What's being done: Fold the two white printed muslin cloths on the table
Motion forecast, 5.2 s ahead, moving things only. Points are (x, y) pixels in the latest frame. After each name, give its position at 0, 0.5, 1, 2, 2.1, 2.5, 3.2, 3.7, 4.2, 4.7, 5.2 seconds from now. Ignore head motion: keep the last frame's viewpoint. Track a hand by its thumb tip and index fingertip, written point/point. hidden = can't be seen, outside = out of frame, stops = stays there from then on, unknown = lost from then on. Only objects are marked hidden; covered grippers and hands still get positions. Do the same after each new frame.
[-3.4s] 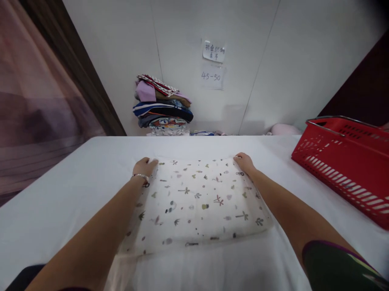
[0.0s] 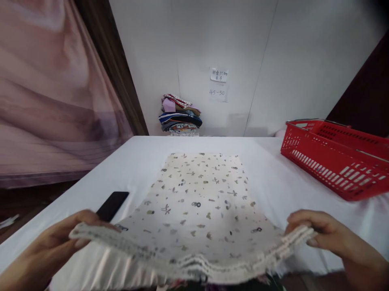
white printed muslin cloth: (199, 212) (205, 180) (205, 180) (205, 177) (205, 177) (205, 177) (205, 174) stops
right hand: (308, 241)/(289, 224) (241, 160)/(243, 159) (235, 153)/(236, 152) (225, 154)/(225, 149) (216, 159)/(216, 153) (213, 160)/(214, 156) (217, 155)/(216, 156) (211, 159)/(211, 153) (218, 170)/(221, 162) (230, 179)/(233, 170) (254, 182)/(255, 179)

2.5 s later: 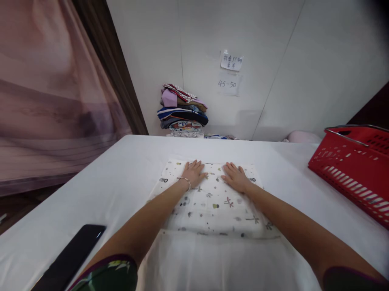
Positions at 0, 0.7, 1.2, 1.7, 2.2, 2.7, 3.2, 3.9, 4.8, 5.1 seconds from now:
white printed muslin cloth: (212, 197) (212, 196) (210, 195) (210, 195) (210, 195) (213, 198) (214, 203) (211, 210) (210, 211) (207, 213)
left hand: (206, 172)/(204, 165) (204, 165)/(205, 164) (209, 174)/(206, 164) (198, 184)/(194, 171) (184, 197)/(182, 182) (154, 205)/(148, 196) (152, 207)/(148, 208) (138, 220)/(132, 216) (255, 224)/(253, 211) (259, 230)/(256, 214)
right hand: (223, 176)/(223, 167) (228, 167)/(226, 167) (220, 173)/(220, 164) (231, 192)/(233, 178) (248, 210)/(250, 193) (282, 216)/(281, 208) (268, 219)/(272, 217) (287, 250)/(281, 228) (292, 253)/(283, 230) (300, 244)/(290, 234)

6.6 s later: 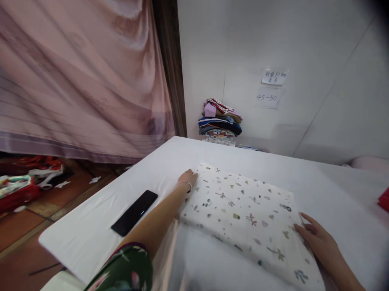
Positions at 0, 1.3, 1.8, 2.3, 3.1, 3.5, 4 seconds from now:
white printed muslin cloth: (243, 210) (233, 209) (240, 197) (239, 192) (242, 189) (242, 193) (240, 190)
right hand: (296, 222)/(300, 215) (279, 185)/(290, 184) (287, 171)/(292, 167) (283, 179)/(289, 173) (281, 219)/(280, 206) (236, 216)/(234, 202) (196, 193)/(189, 192)

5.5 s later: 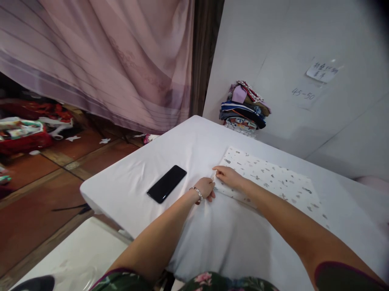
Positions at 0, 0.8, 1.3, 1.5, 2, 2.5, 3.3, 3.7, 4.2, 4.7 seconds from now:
white printed muslin cloth: (267, 182) (263, 178) (263, 177) (261, 177) (262, 178) (262, 178) (258, 183) (254, 182) stops
right hand: (218, 174)/(212, 171) (226, 158)/(224, 160) (224, 160)/(219, 158) (223, 165)/(218, 165) (222, 165)/(219, 166) (223, 166)/(222, 168) (235, 150)/(232, 148) (230, 150)/(229, 148) (229, 151)/(228, 149) (228, 149)/(227, 146)

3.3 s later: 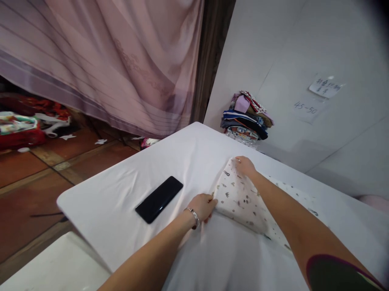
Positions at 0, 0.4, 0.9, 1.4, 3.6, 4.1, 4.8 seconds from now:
white printed muslin cloth: (261, 202) (257, 200) (257, 200) (255, 199) (265, 199) (267, 201) (271, 203)
left hand: (216, 201)/(212, 210) (214, 204)/(210, 209) (217, 199)/(211, 211) (215, 197)/(211, 209) (213, 190)/(207, 192) (214, 192)/(206, 197) (252, 222)/(249, 203)
right hand: (236, 163)/(234, 159) (231, 162)/(230, 159) (230, 162)/(229, 161) (230, 160)/(228, 157) (349, 276)/(345, 251) (353, 278)/(348, 261) (292, 255)/(288, 227)

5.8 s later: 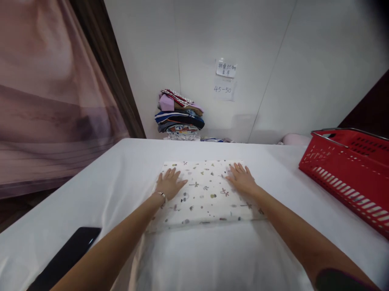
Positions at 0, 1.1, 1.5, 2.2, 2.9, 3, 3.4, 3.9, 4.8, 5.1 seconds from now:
white printed muslin cloth: (206, 190) (207, 191) (206, 193) (226, 200) (250, 210) (250, 209) (247, 209) stops
left hand: (185, 181)/(179, 173) (158, 192)/(152, 191) (158, 203)/(150, 210) (209, 280)/(202, 260) (185, 198)/(183, 191) (184, 199)/(182, 191) (183, 199)/(183, 190) (187, 192)/(190, 192) (187, 189)/(189, 188) (184, 188)/(188, 188)
right hand: (228, 177)/(230, 168) (260, 195)/(264, 190) (259, 200)/(263, 192) unknown

